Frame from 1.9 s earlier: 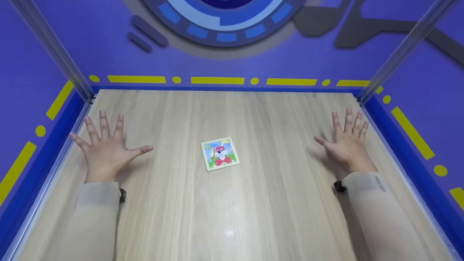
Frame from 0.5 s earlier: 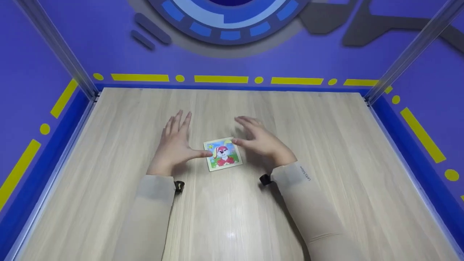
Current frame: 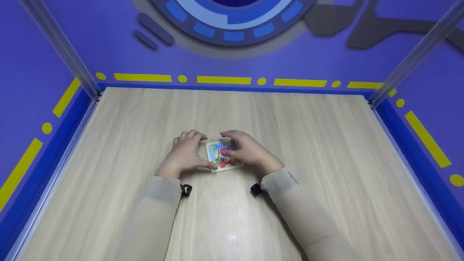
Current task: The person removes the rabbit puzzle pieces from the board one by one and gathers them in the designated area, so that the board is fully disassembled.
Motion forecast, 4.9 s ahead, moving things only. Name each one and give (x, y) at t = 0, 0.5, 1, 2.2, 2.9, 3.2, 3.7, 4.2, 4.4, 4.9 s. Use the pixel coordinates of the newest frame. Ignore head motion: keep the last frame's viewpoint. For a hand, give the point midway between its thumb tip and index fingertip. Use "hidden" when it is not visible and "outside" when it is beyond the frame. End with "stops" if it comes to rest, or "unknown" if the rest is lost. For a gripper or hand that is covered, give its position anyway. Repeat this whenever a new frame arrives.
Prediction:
blue and green puzzle piece: (214, 148) (214, 148) (214, 148) (215, 147) (216, 147) (216, 144) (247, 132) (264, 127) stops
right hand: (223, 146) (220, 153) (220, 153) (219, 150) (219, 149) (221, 147) (252, 132) (269, 128) (268, 127) (243, 132)

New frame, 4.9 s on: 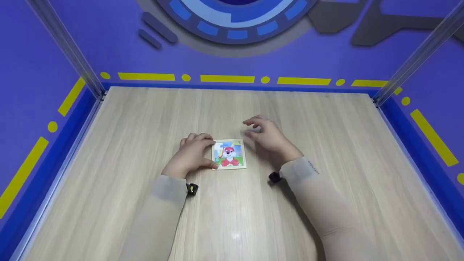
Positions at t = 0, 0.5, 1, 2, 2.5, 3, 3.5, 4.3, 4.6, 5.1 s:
blue and red puzzle piece: (228, 146) (228, 146) (228, 146) (228, 145) (229, 144) (236, 136) (266, 124) (282, 125) stops
right hand: (247, 131) (229, 144) (227, 150) (227, 148) (228, 146) (238, 138) (267, 127) (284, 127) (285, 127) (268, 124)

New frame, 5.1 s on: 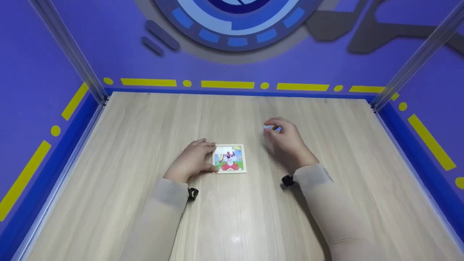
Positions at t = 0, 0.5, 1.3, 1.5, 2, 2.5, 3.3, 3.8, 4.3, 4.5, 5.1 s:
blue and yellow puzzle piece: (237, 149) (237, 149) (237, 149) (237, 150) (238, 151) (239, 151) (243, 146) (273, 135) (296, 130) stops
right hand: (267, 129) (243, 138) (235, 155) (236, 155) (236, 155) (235, 154) (241, 149) (272, 138) (295, 133) stops

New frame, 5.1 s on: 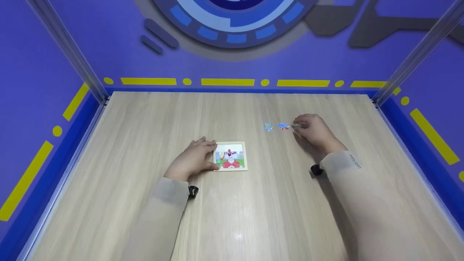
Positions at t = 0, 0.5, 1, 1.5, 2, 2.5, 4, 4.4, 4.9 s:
blue puzzle piece with rabbit ear: (221, 155) (221, 155) (221, 155) (221, 155) (221, 156) (221, 155) (238, 145) (261, 137) (270, 139)
right hand: (296, 129) (267, 131) (236, 139) (224, 158) (224, 159) (223, 159) (241, 148) (264, 140) (272, 141)

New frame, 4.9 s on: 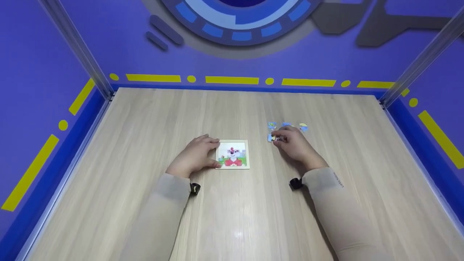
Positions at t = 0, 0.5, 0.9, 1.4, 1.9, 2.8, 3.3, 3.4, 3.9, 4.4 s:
rabbit face puzzle piece: (233, 153) (233, 153) (233, 153) (233, 153) (233, 153) (233, 151) (233, 151) (233, 151) (232, 150) (249, 146)
right hand: (275, 140) (276, 139) (269, 139) (244, 141) (236, 151) (235, 155) (236, 156) (236, 155) (237, 155) (254, 149)

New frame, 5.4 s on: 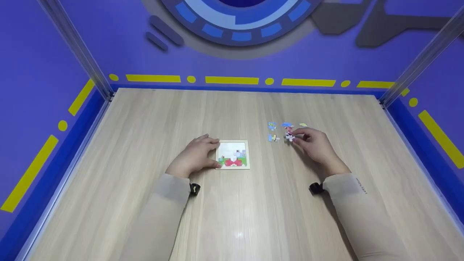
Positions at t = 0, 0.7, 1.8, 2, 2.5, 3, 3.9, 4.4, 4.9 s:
pale blue and white puzzle piece: (241, 154) (241, 154) (241, 154) (241, 154) (241, 154) (241, 153) (241, 153) (241, 153) (255, 148)
right hand: (294, 139) (296, 143) (267, 140) (254, 140) (241, 146) (239, 154) (240, 156) (240, 155) (257, 150)

